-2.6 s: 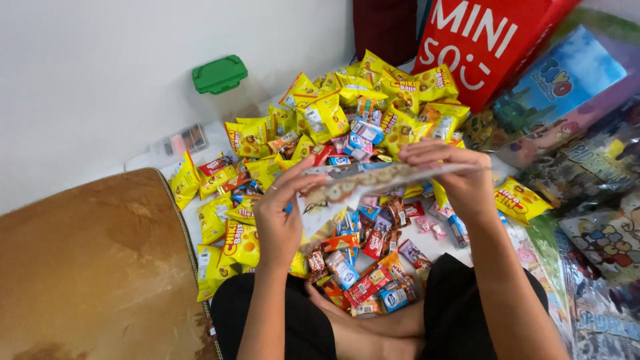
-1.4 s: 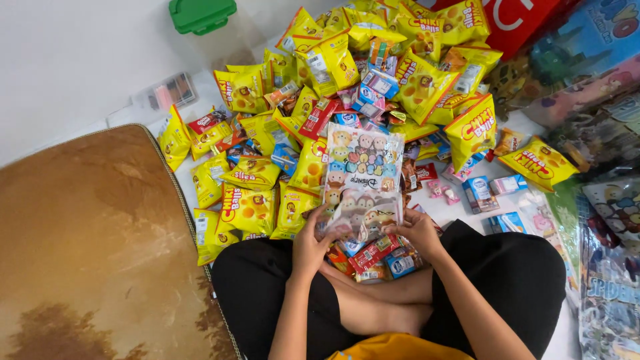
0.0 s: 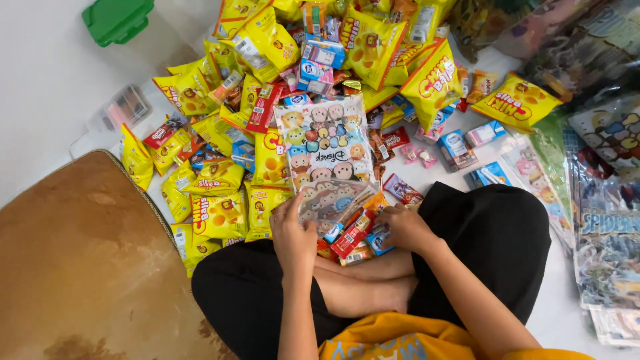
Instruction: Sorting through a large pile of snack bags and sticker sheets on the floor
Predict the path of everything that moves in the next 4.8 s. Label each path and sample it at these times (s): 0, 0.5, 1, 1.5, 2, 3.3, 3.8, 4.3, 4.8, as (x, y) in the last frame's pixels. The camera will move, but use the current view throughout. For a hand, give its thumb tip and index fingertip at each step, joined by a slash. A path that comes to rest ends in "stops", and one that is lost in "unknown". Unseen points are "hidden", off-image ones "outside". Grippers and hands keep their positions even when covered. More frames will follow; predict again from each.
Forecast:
Disney Tsum Tsum plastic goodie bag: (328, 160) (331, 162) (321, 159) (318, 155) (320, 147) (325, 158) (325, 148) (327, 146) (329, 153)
blue and brown milk carton: (380, 239) (378, 241) (336, 196) (324, 206) (326, 204) (334, 209) stops
small orange snack packet: hidden (393, 219) (393, 219) (393, 219) (393, 219) (396, 168) (324, 192) (330, 193) (336, 194)
right hand: (381, 249)/(377, 224) (390, 246)/(379, 228) (348, 212)/(350, 183) (340, 212)/(327, 193) (340, 185)/(326, 171) (406, 176)/(415, 170) (339, 193)/(337, 183) (339, 192)/(331, 186) (390, 217)/(382, 221)

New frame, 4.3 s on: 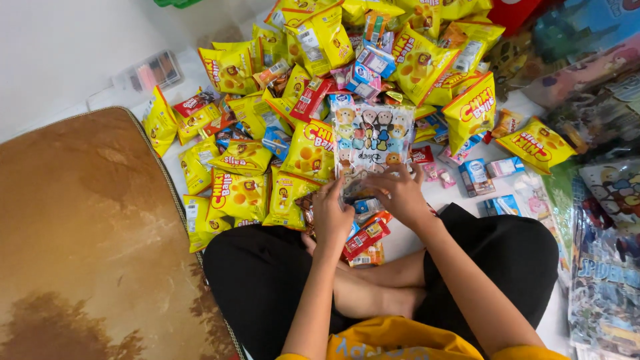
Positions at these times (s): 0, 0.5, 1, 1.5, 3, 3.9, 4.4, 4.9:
red wafer packet: (366, 239) (366, 239) (367, 234) (391, 177) (370, 181) (366, 183) (365, 178) (363, 177)
flat orange-red wafer bar: (381, 218) (381, 218) (381, 218) (381, 218) (381, 218) (406, 208) (364, 191) (356, 198)
right hand: (373, 191)/(367, 184) (408, 227)/(400, 229) (367, 241)/(370, 238) (393, 193)/(397, 182) (420, 212)/(409, 212) (403, 219)/(404, 202) (378, 196)/(377, 189) (370, 197)/(367, 197)

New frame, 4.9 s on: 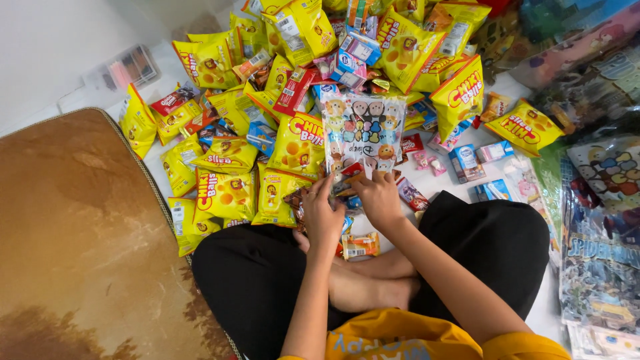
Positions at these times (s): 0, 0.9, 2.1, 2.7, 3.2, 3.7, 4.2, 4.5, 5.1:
Disney Tsum Tsum plastic goodie bag: (364, 140) (371, 142) (372, 143) (357, 147) (379, 156) (394, 155) (400, 154) stops
blue and brown milk carton: (354, 203) (369, 199) hidden (356, 210) hidden hidden hidden (410, 210) (413, 207)
flat orange-red wafer bar: (346, 192) (376, 183) hidden hidden (381, 208) (402, 205) (408, 203) stops
small pink candy packet: (422, 159) (426, 159) (370, 187) hidden hidden hidden hidden hidden hidden
yellow Chiki Balls bag: (280, 196) (280, 196) (280, 196) (280, 196) (280, 196) (251, 186) (251, 193) stops
left hand: (334, 203)/(331, 173) (343, 203)/(339, 173) (337, 201)/(335, 179) (340, 216)/(337, 188) (340, 223)/(346, 199) (296, 221)/(293, 180) (315, 206)/(329, 182) (306, 223)/(308, 217) (309, 208)/(309, 202)
right hand: (359, 190)/(356, 190) (435, 179)/(432, 168) (378, 189)/(377, 184) (382, 199)/(369, 189) (437, 199)/(433, 198) (444, 201)/(443, 199) (437, 197)/(443, 199) (440, 198)/(448, 208) (440, 196)/(449, 208)

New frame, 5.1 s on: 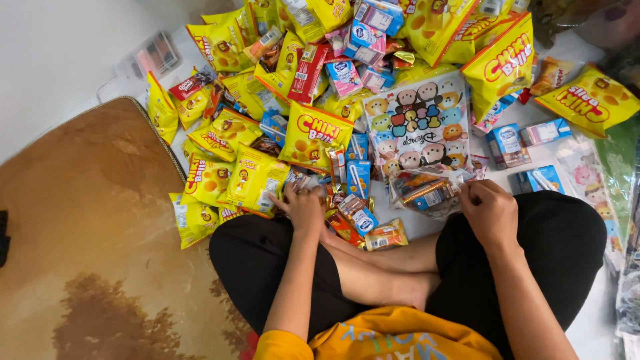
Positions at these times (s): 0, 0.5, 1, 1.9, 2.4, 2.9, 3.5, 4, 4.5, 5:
Disney Tsum Tsum plastic goodie bag: (417, 135) (418, 137) (420, 135) (421, 137) (419, 139) (417, 137) (418, 135) (421, 134) (427, 138) (434, 139)
small dark brown candy: hidden hidden hidden hidden hidden (322, 156) (408, 179) hidden hidden hidden
left hand: (320, 196)/(321, 190) (323, 193)/(325, 198) (318, 192)/(322, 191) (326, 196)/(320, 189) (320, 192)/(322, 193) (329, 165)/(316, 148) (403, 186)/(404, 171) (411, 187)/(401, 188) (386, 194)/(391, 184) (394, 199)/(399, 172)
right hand: (463, 187)/(472, 201) (461, 183)/(472, 195) (460, 183)/(471, 194) (460, 184)/(472, 196) (459, 184)/(470, 197) (454, 187)/(460, 190) (459, 200)/(449, 186) (462, 197)/(449, 174) (450, 191)/(444, 187) (472, 191)/(462, 173)

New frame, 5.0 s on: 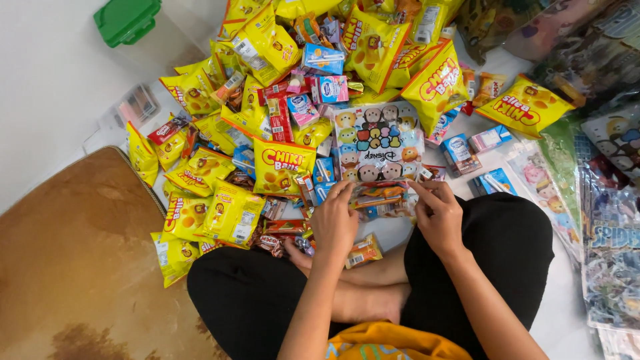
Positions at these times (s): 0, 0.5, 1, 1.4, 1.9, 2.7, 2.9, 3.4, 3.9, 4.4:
Disney Tsum Tsum plastic goodie bag: (378, 155) (365, 161) (358, 171) (346, 153) (371, 151) (399, 160) (402, 158) (401, 163) (404, 169) (418, 156)
flat orange-red wafer bar: (377, 202) (364, 194) hidden hidden hidden hidden hidden hidden hidden hidden
yellow Chiki Balls bag: (283, 167) (283, 167) (283, 167) (283, 167) (283, 167) (261, 170) (229, 137) (398, 40) (399, 90) (429, 133)
left hand: (349, 213)/(351, 188) (327, 210)/(337, 180) (292, 192)/(308, 156) (256, 167)/(286, 128) (220, 126)/(236, 81) (267, 178)/(255, 172) (236, 142)/(229, 131) (395, 80)/(351, 26) (412, 127)/(363, 90) (388, 146)/(371, 120)
right hand: (422, 198)/(409, 182) (422, 183)/(408, 164) (426, 151)/(400, 129) (439, 111)/(407, 83) (447, 96)/(410, 70) (518, 114)/(457, 132) (491, 109)/(460, 94) (448, 116)/(470, 81) (481, 116)/(467, 72) (490, 100)/(488, 54)

